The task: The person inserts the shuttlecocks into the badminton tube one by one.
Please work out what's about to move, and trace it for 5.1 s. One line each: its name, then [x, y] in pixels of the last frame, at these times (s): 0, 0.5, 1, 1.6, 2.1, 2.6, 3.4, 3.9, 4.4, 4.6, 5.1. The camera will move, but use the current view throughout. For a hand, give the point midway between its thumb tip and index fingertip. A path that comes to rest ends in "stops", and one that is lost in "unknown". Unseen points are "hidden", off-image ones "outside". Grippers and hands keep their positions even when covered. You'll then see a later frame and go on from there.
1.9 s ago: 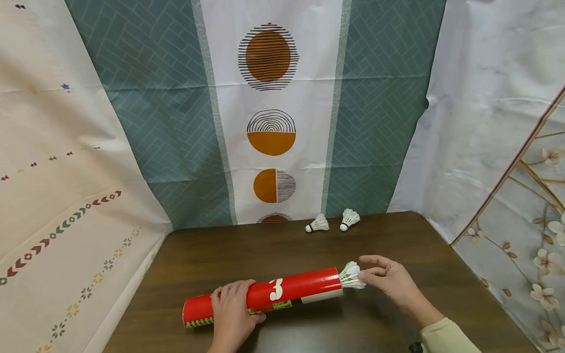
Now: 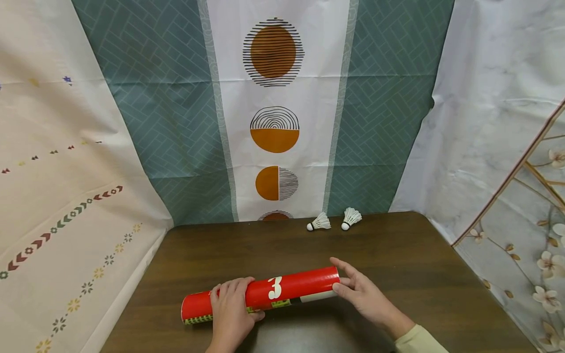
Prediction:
white feather shuttlecock: [350, 219] [350, 219] [350, 219] [348, 218] [346, 225] [350, 249] hidden hidden hidden hidden hidden
right hand: [329, 274] [328, 274] [352, 235] [349, 217] [349, 222] [360, 243] [337, 273] [331, 277] [343, 248] [346, 226] [326, 221]

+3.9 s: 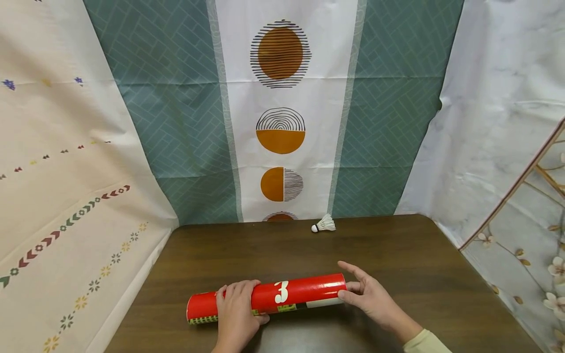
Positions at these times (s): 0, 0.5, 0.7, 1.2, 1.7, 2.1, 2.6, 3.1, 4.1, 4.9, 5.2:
red badminton tube: [267, 298] [266, 297] [267, 298] [266, 299] [266, 300] [266, 299] [266, 298] [267, 298] [273, 296] [240, 264] [245, 257]
white feather shuttlecock: [325, 225] [325, 225] [325, 225] [325, 225] [324, 230] [341, 249] [369, 284] [348, 286] hidden hidden hidden
left hand: [260, 302] [260, 302] [260, 303] [259, 305] [259, 306] [259, 305] [260, 303] [260, 304] [265, 301] [240, 271] [245, 263]
right hand: [337, 279] [348, 250] [351, 228] [331, 223] [326, 231] [347, 244] [378, 276] [345, 280] [337, 270] [383, 262] [384, 261]

